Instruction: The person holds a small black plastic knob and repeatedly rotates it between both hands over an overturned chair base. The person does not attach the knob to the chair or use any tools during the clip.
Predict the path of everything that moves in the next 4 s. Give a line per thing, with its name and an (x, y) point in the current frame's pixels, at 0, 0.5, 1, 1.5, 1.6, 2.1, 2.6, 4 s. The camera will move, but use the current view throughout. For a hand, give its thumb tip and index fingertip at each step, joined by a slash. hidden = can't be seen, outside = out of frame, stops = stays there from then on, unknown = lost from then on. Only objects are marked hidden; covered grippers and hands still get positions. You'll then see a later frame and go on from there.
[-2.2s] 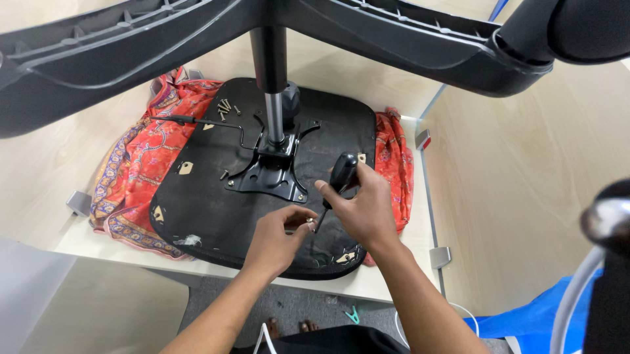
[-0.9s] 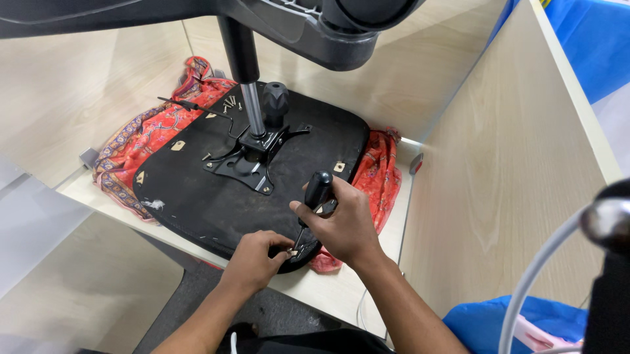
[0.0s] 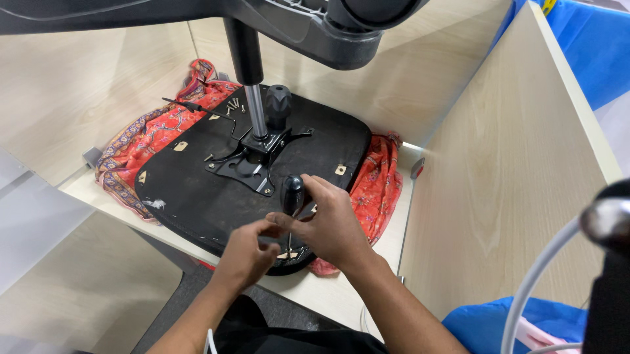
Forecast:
black-handled screwdriver: (291, 206) (298, 208) (302, 206) stops
small silver screw: (288, 257) (297, 256) (308, 257) (312, 256) (312, 256) (312, 257) (310, 255) (313, 262)
left hand: (277, 244)/(284, 228) (298, 197)/(287, 180) (310, 198)/(296, 170) (305, 198)/(304, 174) (303, 194)/(295, 175) (304, 193)/(301, 180) (311, 190)/(295, 174) (310, 193)/(304, 175)
right hand: (268, 218)/(292, 201) (282, 218)/(295, 195) (301, 215)/(294, 178) (299, 219)/(292, 184) (298, 222)/(296, 187) (297, 220)/(295, 185) (298, 215)/(290, 195) (301, 215)/(291, 175)

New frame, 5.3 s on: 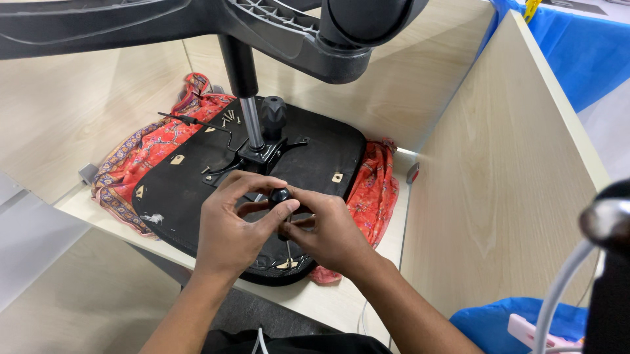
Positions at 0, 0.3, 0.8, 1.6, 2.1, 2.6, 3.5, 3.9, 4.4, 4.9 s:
left hand: (291, 204)/(284, 185) (282, 199)/(280, 180) (284, 195)/(286, 181) (279, 199)/(276, 183) (275, 198)/(275, 182) (278, 200)/(280, 182) (281, 203)/(277, 183) (275, 197)/(280, 185) (292, 205)/(286, 187) (288, 203)/(288, 187)
right hand: (278, 224)/(271, 183) (285, 222)/(277, 188) (278, 222)/(278, 185) (270, 221)/(273, 186) (274, 224)/(268, 183) (276, 223)/(274, 178) (277, 230)/(276, 196) (275, 233)/(277, 201) stops

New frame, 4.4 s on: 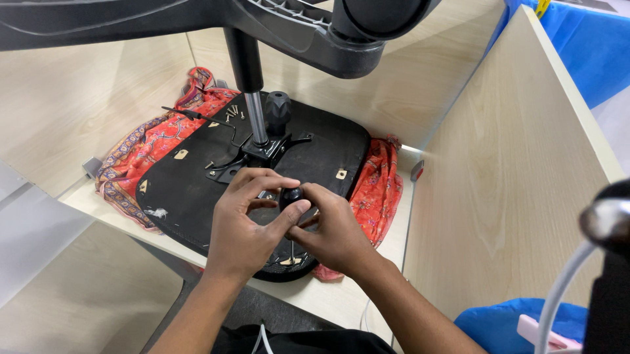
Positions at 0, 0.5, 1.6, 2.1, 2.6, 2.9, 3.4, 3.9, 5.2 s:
left hand: (300, 203)/(295, 184) (296, 200)/(296, 184) (295, 201)/(297, 186) (299, 204)/(294, 188) (289, 201)/(283, 184) (280, 196)/(284, 182) (288, 198)/(281, 183) (293, 204)/(288, 196) (292, 202)/(289, 190)
right hand: (286, 224)/(290, 198) (283, 222)/(286, 198) (290, 220)/(295, 202) (287, 224)/(290, 196) (280, 225)/(278, 191) (277, 221)/(274, 188) (278, 221)/(278, 187) (281, 229)/(282, 202) (280, 225)/(285, 204)

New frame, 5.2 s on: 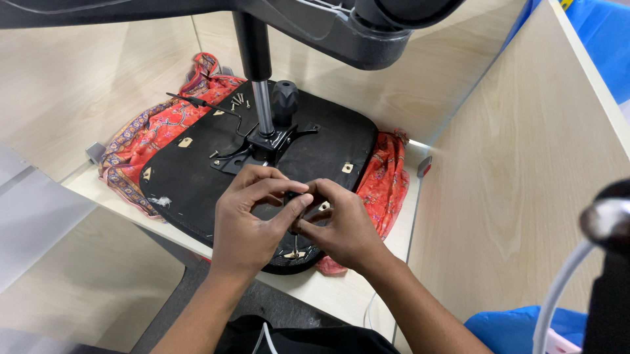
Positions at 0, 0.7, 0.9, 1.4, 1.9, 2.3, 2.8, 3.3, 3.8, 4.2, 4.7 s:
left hand: (306, 197)/(303, 185) (291, 190)/(296, 183) (301, 197)/(301, 186) (293, 190)/(298, 181) (293, 191)/(292, 177) (297, 196)/(296, 185) (297, 200)/(295, 181) stops

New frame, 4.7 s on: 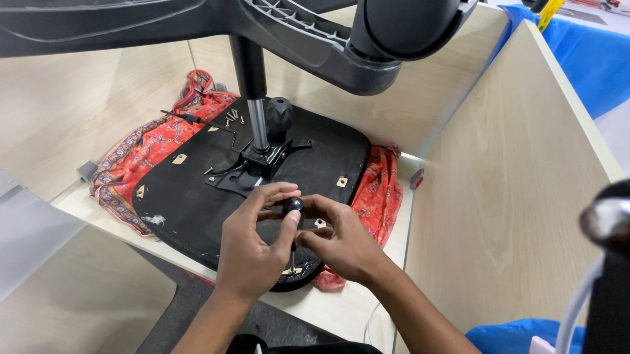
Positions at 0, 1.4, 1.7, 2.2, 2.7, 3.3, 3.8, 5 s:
left hand: (295, 213)/(292, 190) (300, 211)/(303, 198) (308, 219)/(301, 208) (306, 215)/(299, 207) (302, 212)/(295, 194) (292, 211)/(293, 197) (300, 212)/(298, 202) (297, 212)/(298, 197)

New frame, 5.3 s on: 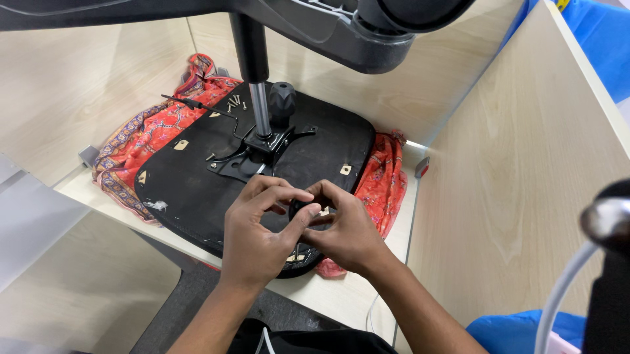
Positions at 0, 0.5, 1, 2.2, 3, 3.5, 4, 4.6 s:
left hand: (312, 206)/(307, 196) (307, 203)/(306, 193) (314, 206)/(306, 202) (298, 201)/(305, 191) (313, 210)/(307, 193) stops

